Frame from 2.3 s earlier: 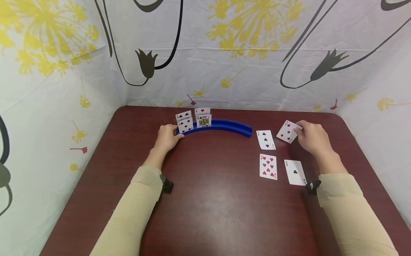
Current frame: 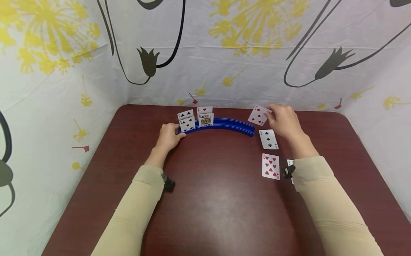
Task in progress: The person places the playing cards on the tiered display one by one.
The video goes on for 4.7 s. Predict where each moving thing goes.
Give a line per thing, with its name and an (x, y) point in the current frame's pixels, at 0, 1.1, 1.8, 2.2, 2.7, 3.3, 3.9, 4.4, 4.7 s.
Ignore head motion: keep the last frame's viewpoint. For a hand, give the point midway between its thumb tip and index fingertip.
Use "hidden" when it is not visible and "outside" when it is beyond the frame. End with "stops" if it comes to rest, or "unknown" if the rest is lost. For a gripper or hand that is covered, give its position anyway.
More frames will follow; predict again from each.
four of diamonds card: (259, 115) (246, 114) (236, 112) (231, 112) (227, 113) stops
right hand: (270, 111) (255, 108) (244, 107) (238, 107) (234, 108) (233, 109) (245, 114) (256, 117) (263, 121)

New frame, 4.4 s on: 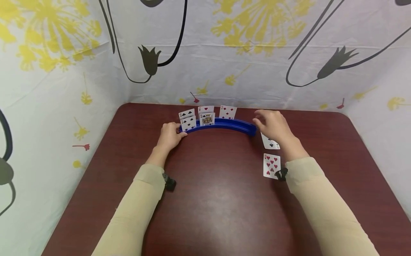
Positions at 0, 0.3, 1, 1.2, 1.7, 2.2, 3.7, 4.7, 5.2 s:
right hand: (258, 117) (265, 121) (276, 127) (279, 129) (288, 135) (293, 143) (303, 166) (303, 170) (306, 169)

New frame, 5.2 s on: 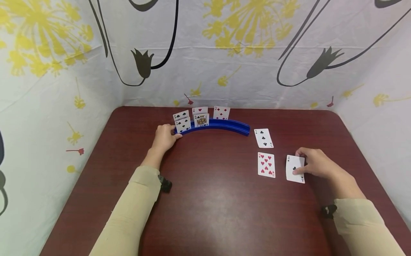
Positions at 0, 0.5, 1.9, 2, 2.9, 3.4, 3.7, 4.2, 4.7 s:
ace of clubs card: (295, 169) (297, 159) (283, 132) (280, 131) (265, 126) (254, 122) (250, 121) (245, 120) (240, 121)
right hand: (298, 166) (303, 153) (291, 127) (289, 126) (272, 121) (261, 117) (258, 116) (251, 114) (246, 116)

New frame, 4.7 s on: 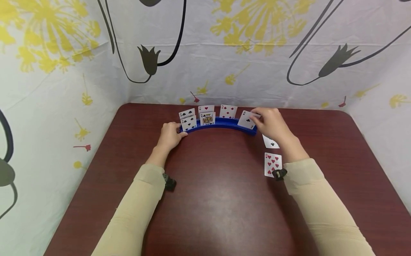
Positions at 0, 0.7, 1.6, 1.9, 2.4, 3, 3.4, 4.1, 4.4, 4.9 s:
ace of clubs card: (247, 120) (242, 120) (232, 118) (230, 119) stops
right hand: (254, 115) (247, 115) (238, 115) (236, 115) (233, 117) (235, 116) (242, 118) (256, 118) (260, 119) (268, 121)

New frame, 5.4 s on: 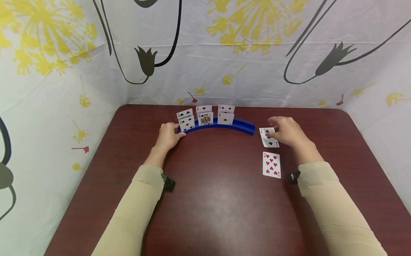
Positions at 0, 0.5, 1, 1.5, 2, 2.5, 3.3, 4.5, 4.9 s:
three of clubs card: (269, 137) (269, 136) (270, 137) (271, 130) (268, 121) (267, 118) (255, 114) (248, 116) (248, 117)
right hand: (271, 128) (273, 133) (275, 131) (279, 124) (279, 116) (276, 112) (265, 109) (255, 115) (261, 118)

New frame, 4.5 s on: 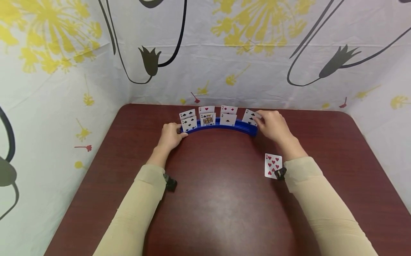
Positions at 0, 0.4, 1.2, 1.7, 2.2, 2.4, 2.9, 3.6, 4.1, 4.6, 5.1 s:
eight of hearts card: (273, 166) (273, 166) (273, 166) (273, 166) (273, 166) (273, 166) (274, 166) (271, 147) (269, 135) (265, 131) (258, 128)
right hand: (258, 116) (264, 120) (277, 139) (280, 152) (279, 164) (279, 164) (281, 166) (279, 143) (277, 133) (273, 128) (267, 125)

